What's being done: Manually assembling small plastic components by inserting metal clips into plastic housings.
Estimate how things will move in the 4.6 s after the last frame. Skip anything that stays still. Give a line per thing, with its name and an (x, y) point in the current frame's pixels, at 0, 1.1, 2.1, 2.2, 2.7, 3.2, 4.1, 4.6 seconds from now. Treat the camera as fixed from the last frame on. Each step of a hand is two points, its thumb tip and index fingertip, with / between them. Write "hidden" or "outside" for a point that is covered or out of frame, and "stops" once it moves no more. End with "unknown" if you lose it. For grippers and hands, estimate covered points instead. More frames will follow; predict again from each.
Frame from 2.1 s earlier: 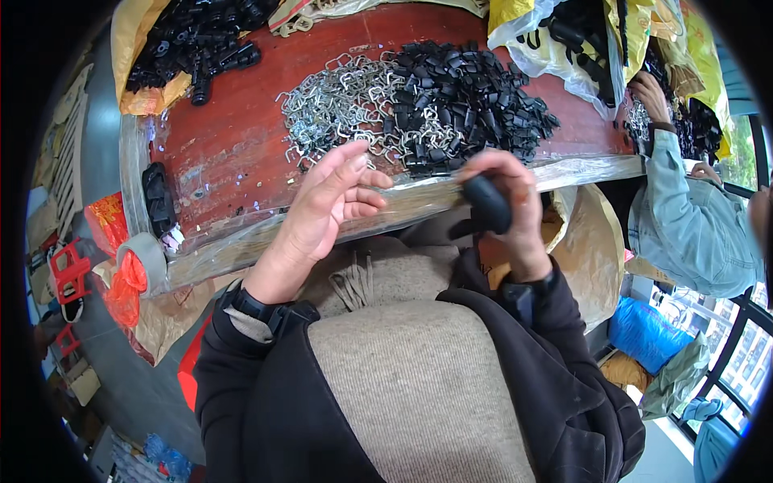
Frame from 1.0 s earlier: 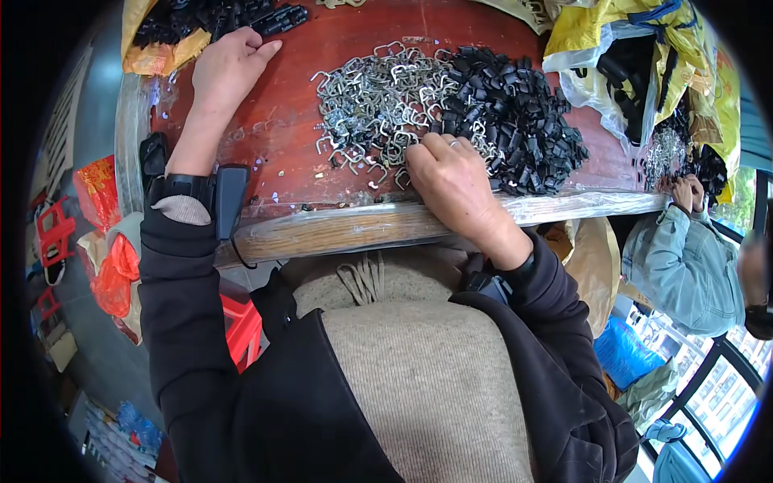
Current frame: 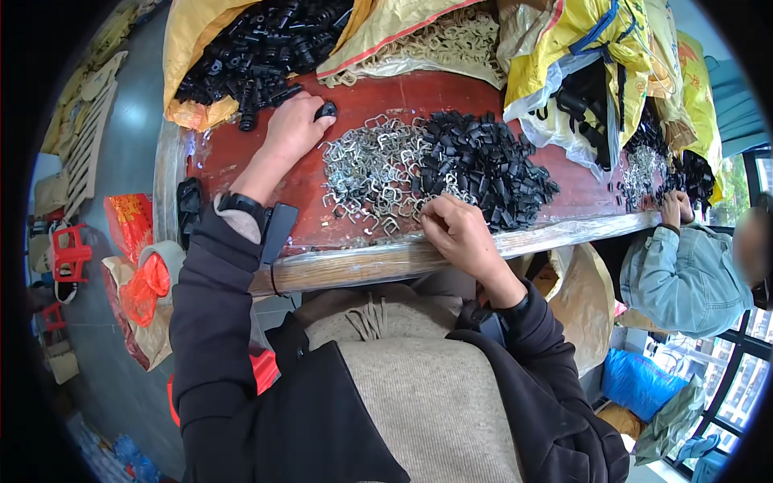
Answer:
black plastic inner core with stem: (325, 111) (421, 208) (420, 228) (418, 220) (417, 219) (417, 219) (416, 218) (421, 232)
left hand: (331, 119)/(324, 113) (410, 200)/(425, 209) (409, 228)/(423, 228) (405, 221)/(419, 222) (401, 222)/(417, 220) (395, 221)/(413, 215) (396, 218)/(416, 219) (400, 230)/(420, 230)
right hand: (428, 217)/(431, 214) (426, 218)/(428, 212) (423, 238)/(425, 233) (434, 214)/(439, 208) (447, 197)/(453, 197) (439, 233)/(443, 243) (434, 249)/(437, 234) (420, 279)/(421, 247)

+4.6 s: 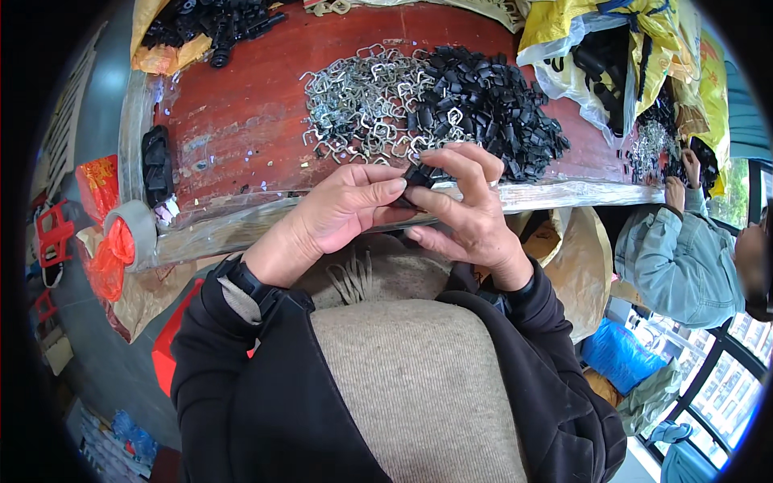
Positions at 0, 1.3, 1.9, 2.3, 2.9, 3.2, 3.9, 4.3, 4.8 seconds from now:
black plastic inner core with stem: (418, 179) (416, 173) (421, 179) (420, 188) (367, 11) (364, 36) (248, 108) (243, 122) (341, 132)
small beige plastic clip: hidden hidden hidden hidden hidden (287, 105) (287, 105) (305, 103) (384, 138)
left hand: (392, 176)/(415, 176) (392, 172)/(409, 171) (399, 179)/(411, 177) (405, 195)/(415, 192) (361, 22)/(359, 8) (361, 49)/(360, 37) (237, 121)/(248, 113) (229, 136)/(245, 128) (325, 145)/(340, 136)
right hand: (414, 234)/(417, 196) (439, 183)/(449, 185) (430, 188)/(439, 189) (420, 206)/(444, 196) (415, 181)/(428, 183) (419, 176)/(429, 179) (321, 137)/(317, 125) (294, 103)/(292, 95) (388, 114)/(378, 124)

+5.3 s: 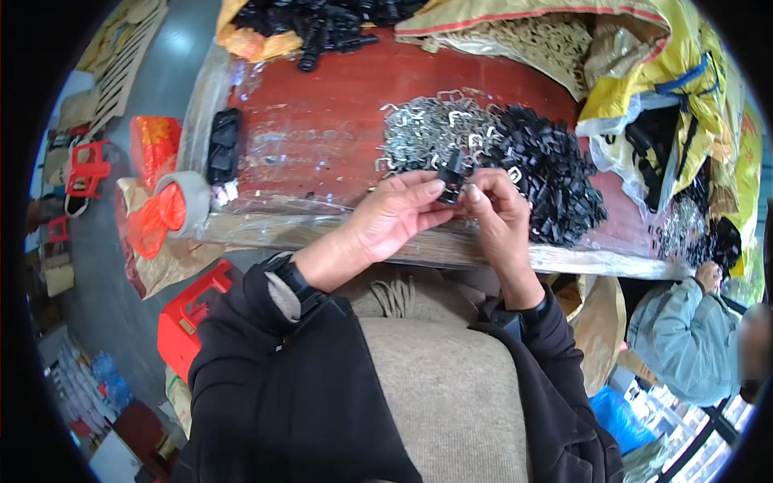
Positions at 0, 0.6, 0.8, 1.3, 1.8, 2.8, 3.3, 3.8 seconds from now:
black plastic inner core with stem: (449, 179) (458, 197) (460, 206) (458, 197) (464, 205) (473, 207) (477, 202) (480, 200)
small beige plastic clip: (465, 193) (473, 207) (464, 209) (457, 196) (462, 204) (463, 211) (464, 210) (473, 209)
small black plastic button: hidden hidden hidden hidden hidden hidden (557, 215) (528, 210)
left hand: (432, 184)/(448, 179) (441, 207)/(450, 196) (441, 213)/(451, 205) (443, 199)/(449, 200) (451, 209)/(455, 208) (462, 217)/(466, 214) (464, 210)/(470, 206) (471, 212)/(478, 203)
right hand: (470, 189)/(472, 194) (492, 193)/(488, 201) (485, 196)/(479, 207) (476, 185)/(469, 191) (488, 194)/(475, 184) (494, 201)/(497, 196) (557, 219)/(558, 214) (537, 213)/(530, 203)

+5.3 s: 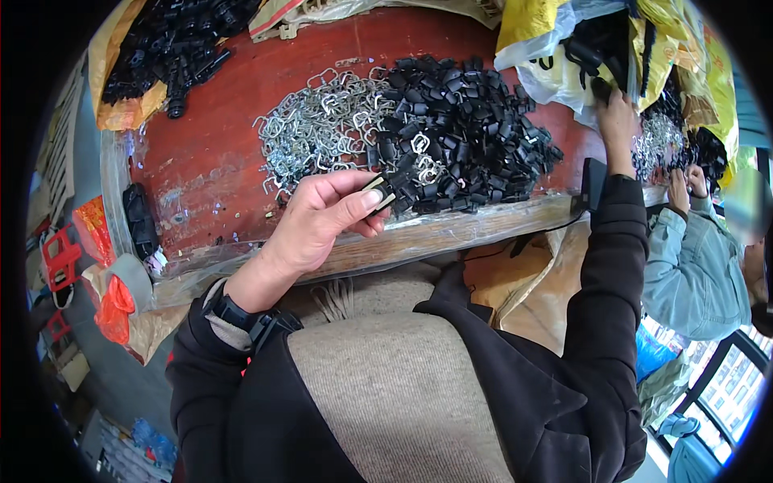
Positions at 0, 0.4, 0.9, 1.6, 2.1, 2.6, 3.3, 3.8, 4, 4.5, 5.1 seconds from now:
black plastic inner core with stem: (390, 185) (383, 183) (363, 235) (366, 231) (366, 233) hidden hidden hidden hidden hidden hidden
small beige plastic clip: (378, 193) (374, 194) (358, 236) (367, 226) (368, 227) hidden hidden hidden hidden hidden hidden
black rounded plastic housing: (601, 91) (589, 95) (403, 228) (410, 233) (401, 241) (400, 266) (431, 262) (432, 283) (431, 279) (396, 243) (352, 289)
left hand: (371, 195)/(388, 189) (370, 195)/(381, 178) (353, 233)/(369, 217) (366, 236)/(376, 216) (373, 234)/(385, 219) (373, 250)/(376, 201) (413, 272)/(419, 205) (409, 285)/(411, 215) (411, 288)/(420, 222) (392, 254)/(385, 188) (362, 229)/(399, 233)
right hand: (599, 96)/(609, 84) (580, 100)/(600, 91) (406, 246)/(406, 203) (404, 258)/(397, 215) (388, 260)/(388, 223) (402, 327)/(370, 232) (420, 321)/(411, 222) (419, 332)/(416, 258) (414, 325)/(412, 259) (386, 277)/(397, 219) (351, 300)/(350, 268)

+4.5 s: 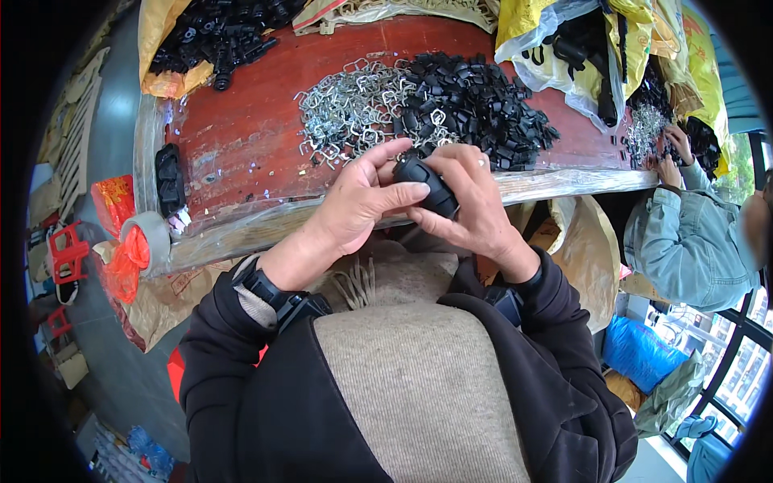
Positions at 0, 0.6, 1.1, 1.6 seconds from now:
black rounded plastic housing: (425, 188) (385, 224) (395, 226) (574, 259)
left hand: (424, 190)/(414, 149) (400, 160)/(431, 171) (407, 150)/(430, 170) (278, 76)/(284, 73)
right hand: (415, 221)/(427, 164) (381, 243)/(384, 206) (384, 239)/(382, 199) (565, 268)/(577, 250)

